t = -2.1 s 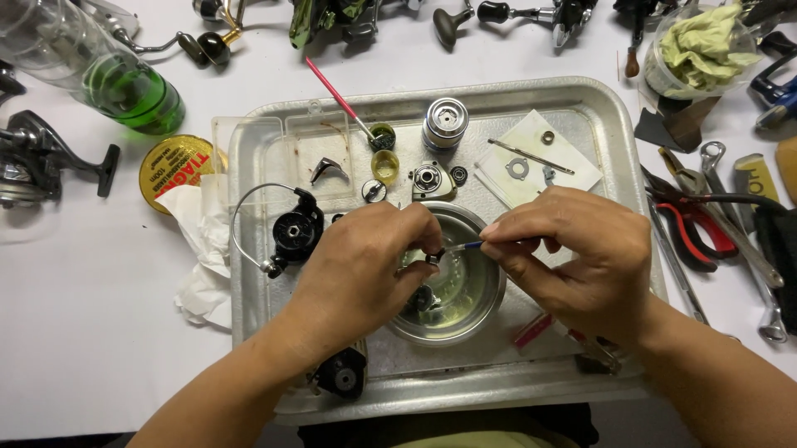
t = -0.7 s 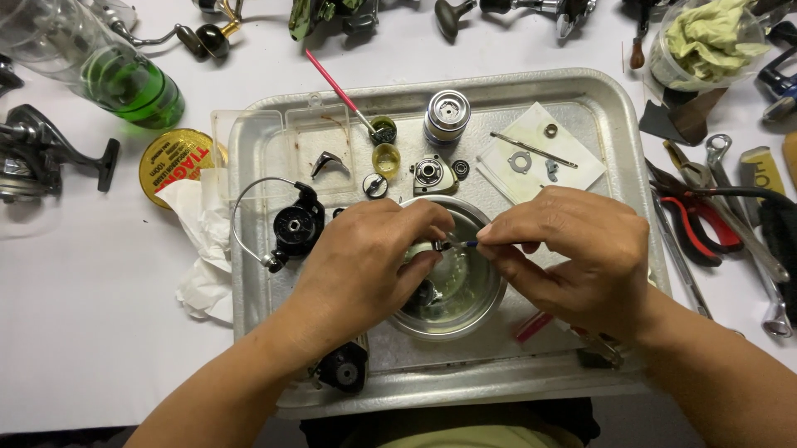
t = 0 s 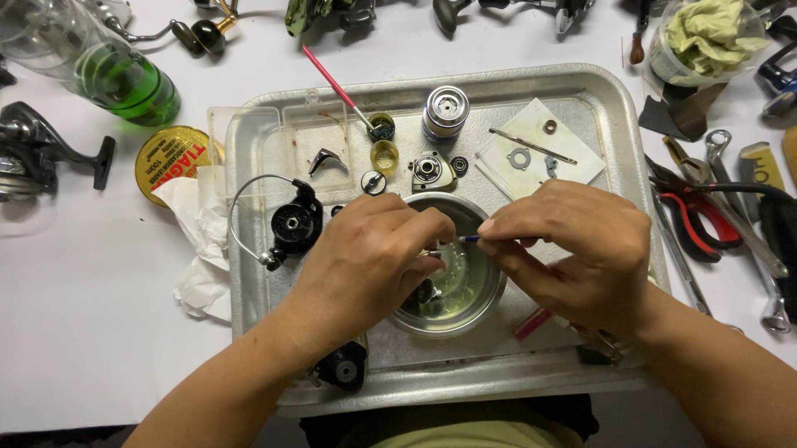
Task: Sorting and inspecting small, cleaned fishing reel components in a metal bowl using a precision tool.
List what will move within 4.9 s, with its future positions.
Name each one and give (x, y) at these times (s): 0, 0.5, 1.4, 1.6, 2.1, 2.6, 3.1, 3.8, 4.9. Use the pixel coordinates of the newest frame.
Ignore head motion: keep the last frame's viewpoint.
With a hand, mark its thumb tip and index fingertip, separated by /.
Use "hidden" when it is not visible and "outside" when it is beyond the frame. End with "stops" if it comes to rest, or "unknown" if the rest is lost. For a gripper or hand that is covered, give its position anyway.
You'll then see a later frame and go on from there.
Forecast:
thin blue-handled brush: (470, 239) (473, 242) hidden hidden hidden (506, 227) (496, 236) (495, 240) hidden
small silver metal sleeve: (433, 253) hidden hidden hidden (577, 145) stops
brass pinion gear: hidden (424, 259) (424, 259) (424, 259) (424, 259) (427, 255) (426, 255) (428, 255) (445, 239)
left hand: (436, 272)/(438, 238) (424, 243)/(422, 222) (578, 105)/(596, 122) (586, 119)/(590, 130) (475, 150)/(479, 136) (417, 247)/(405, 253) (411, 242)/(398, 249) (407, 241)/(394, 266) (434, 241)/(426, 237)
right hand: (476, 239)/(484, 235) (473, 246)/(473, 240) (490, 286)/(502, 296) (488, 283)/(499, 298) (497, 275)/(491, 262) (487, 224)/(491, 220) (484, 230)/(487, 227) (477, 239)/(483, 233) (463, 242)/(461, 234)

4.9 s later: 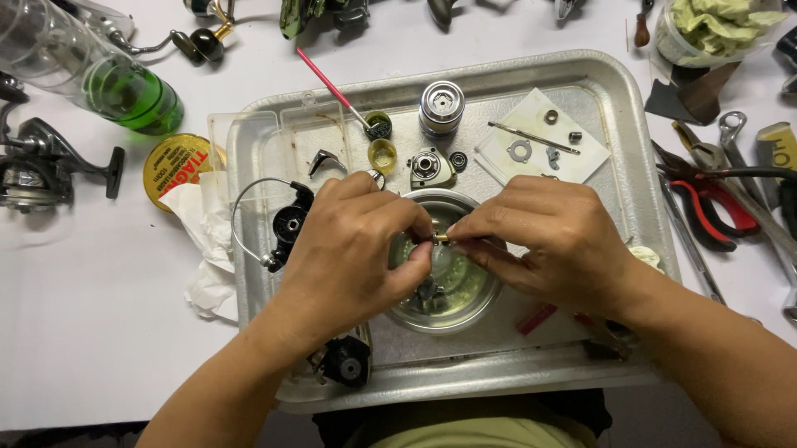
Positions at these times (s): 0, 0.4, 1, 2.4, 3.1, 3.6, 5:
thin blue-handled brush: hidden hidden hidden (459, 226) (461, 242) (463, 237) (468, 232)
left hand: (427, 241)/(420, 237) (433, 245)/(423, 234) (440, 251)/(438, 229) (434, 255)/(420, 235) (432, 258)/(412, 241) (439, 260)/(434, 234) (434, 258)/(431, 245)
right hand: (454, 241)/(451, 233) (456, 241)/(455, 233) (454, 241)/(453, 234) (467, 227)/(454, 216) (456, 242)/(444, 230) (478, 234)/(477, 227) (468, 224)/(466, 214)

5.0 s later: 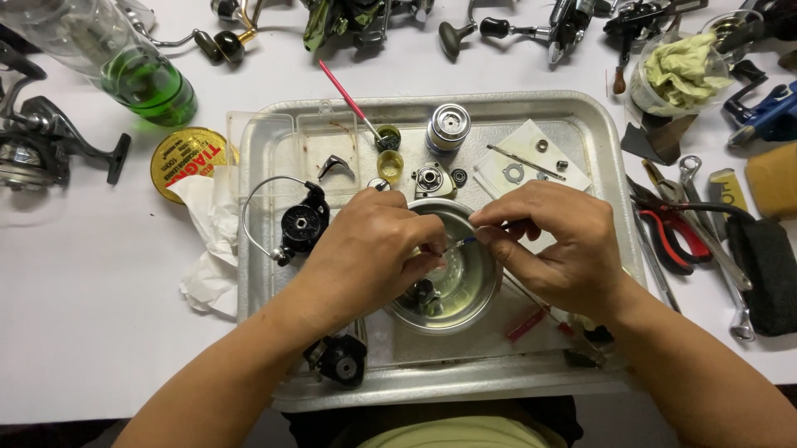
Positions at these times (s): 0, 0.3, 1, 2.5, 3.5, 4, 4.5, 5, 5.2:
thin blue-handled brush: (477, 238) (475, 234) (482, 239) (461, 260) (470, 247) (467, 239) (469, 246) stops
brass pinion gear: hidden (440, 248) (427, 257) (430, 259) (427, 253) (430, 251) (432, 250) stops
left hand: (436, 264)/(435, 251) (438, 261)/(442, 244) (437, 279)/(440, 247) (439, 281)/(441, 255) (435, 268)/(436, 239) (431, 245)/(432, 251) (428, 252)/(429, 247) (436, 252)/(435, 245) (434, 253)/(430, 248)
right hand: (476, 231)/(476, 222) (470, 238)/(457, 221) (482, 239)/(500, 219) (478, 276)/(469, 266) (476, 250)/(482, 242) (465, 238)/(466, 237) (474, 250)/(481, 241) (489, 247)/(495, 241) (483, 252)/(491, 249)

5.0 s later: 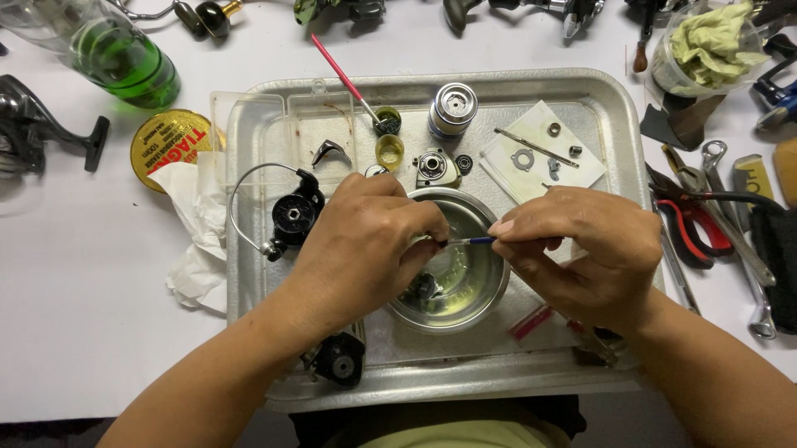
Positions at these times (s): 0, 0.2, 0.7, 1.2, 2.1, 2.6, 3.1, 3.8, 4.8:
thin blue-handled brush: (481, 240) (480, 245) (479, 243) (477, 234) (480, 238) (484, 228) (483, 231) (494, 227) (491, 227)
small ring-shaped ball bearing: hidden hidden hidden hidden hidden hidden hidden (453, 230) (482, 220)
left hand: (437, 246)/(436, 238) (435, 247)/(431, 242) (443, 254)/(446, 236) (430, 237)/(426, 243) (433, 244)/(427, 243) (441, 242)/(440, 241) (440, 245)/(444, 238) (443, 239)/(446, 207) (452, 234)/(446, 216)
right hand: (496, 243)/(503, 237) (489, 249)/(499, 246) (491, 248)/(497, 241) (483, 231)/(482, 230) (492, 245)/(495, 239) (490, 228)/(495, 228) (488, 230)/(492, 226) (476, 231)/(477, 223) (484, 223)/(484, 217)

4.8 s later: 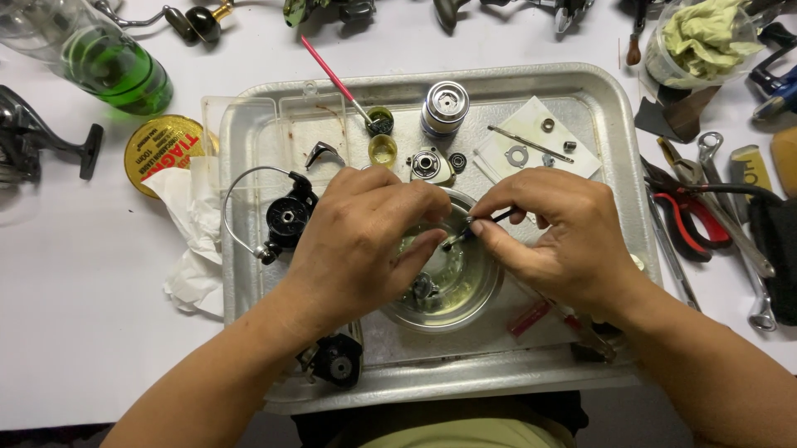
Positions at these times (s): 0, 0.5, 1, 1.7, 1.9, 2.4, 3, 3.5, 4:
thin blue-handled brush: (481, 225) (474, 230) (474, 230) (474, 230) (474, 230) (469, 243) (481, 233) (462, 245) (459, 233)
small ring-shaped ball bearing: (471, 219) (479, 208) (557, 149) (544, 162) (540, 166) (529, 177) stops
left hand: (443, 233)/(436, 215) (438, 232)/(434, 219) (437, 235)/(432, 219) (425, 241)/(419, 235) (420, 244)/(404, 244) (384, 243)/(407, 240) (389, 239)/(415, 233) (403, 234)/(420, 226) (406, 233)/(425, 221)
right hand: (475, 221)/(476, 216) (489, 207)/(485, 203) (566, 145)/(570, 140) (504, 203)/(510, 179) (496, 229)/(501, 201) (489, 245)/(484, 235) (464, 243)/(474, 230) (458, 253)/(465, 240) (456, 239)/(466, 231)

